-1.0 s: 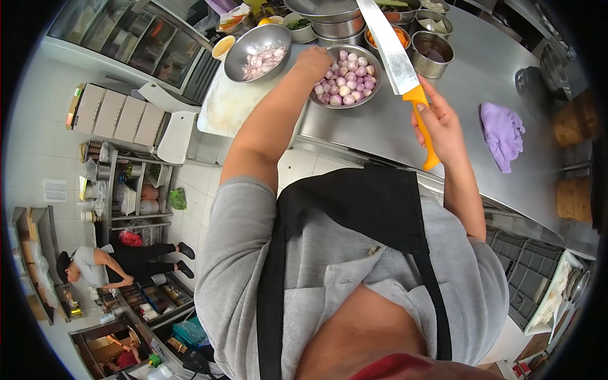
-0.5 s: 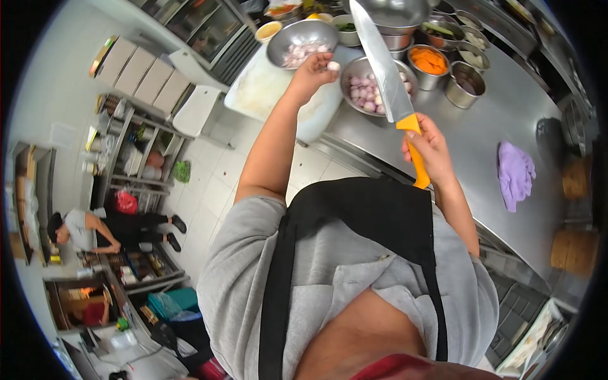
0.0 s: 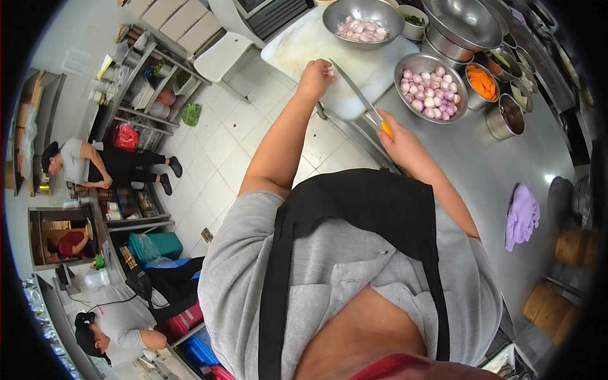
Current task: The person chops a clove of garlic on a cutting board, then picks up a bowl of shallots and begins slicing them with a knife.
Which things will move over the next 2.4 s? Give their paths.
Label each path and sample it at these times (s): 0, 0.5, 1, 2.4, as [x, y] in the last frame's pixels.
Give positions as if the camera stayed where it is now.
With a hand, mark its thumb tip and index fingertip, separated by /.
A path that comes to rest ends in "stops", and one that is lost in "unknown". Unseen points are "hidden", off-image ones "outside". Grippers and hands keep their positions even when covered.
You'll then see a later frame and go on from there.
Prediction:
large chef's knife with yellow handle: [363, 99] [383, 97] [363, 96] [357, 94]
small peeled shallot: [330, 71] [309, 53] [323, 71] [328, 70]
left hand: [333, 74]/[328, 65] [315, 54]/[306, 49] [328, 71]/[320, 64] [334, 74]/[323, 67]
right hand: [382, 130]/[382, 109] [400, 138]/[396, 113] [385, 133]/[384, 104] [378, 124]/[370, 98]

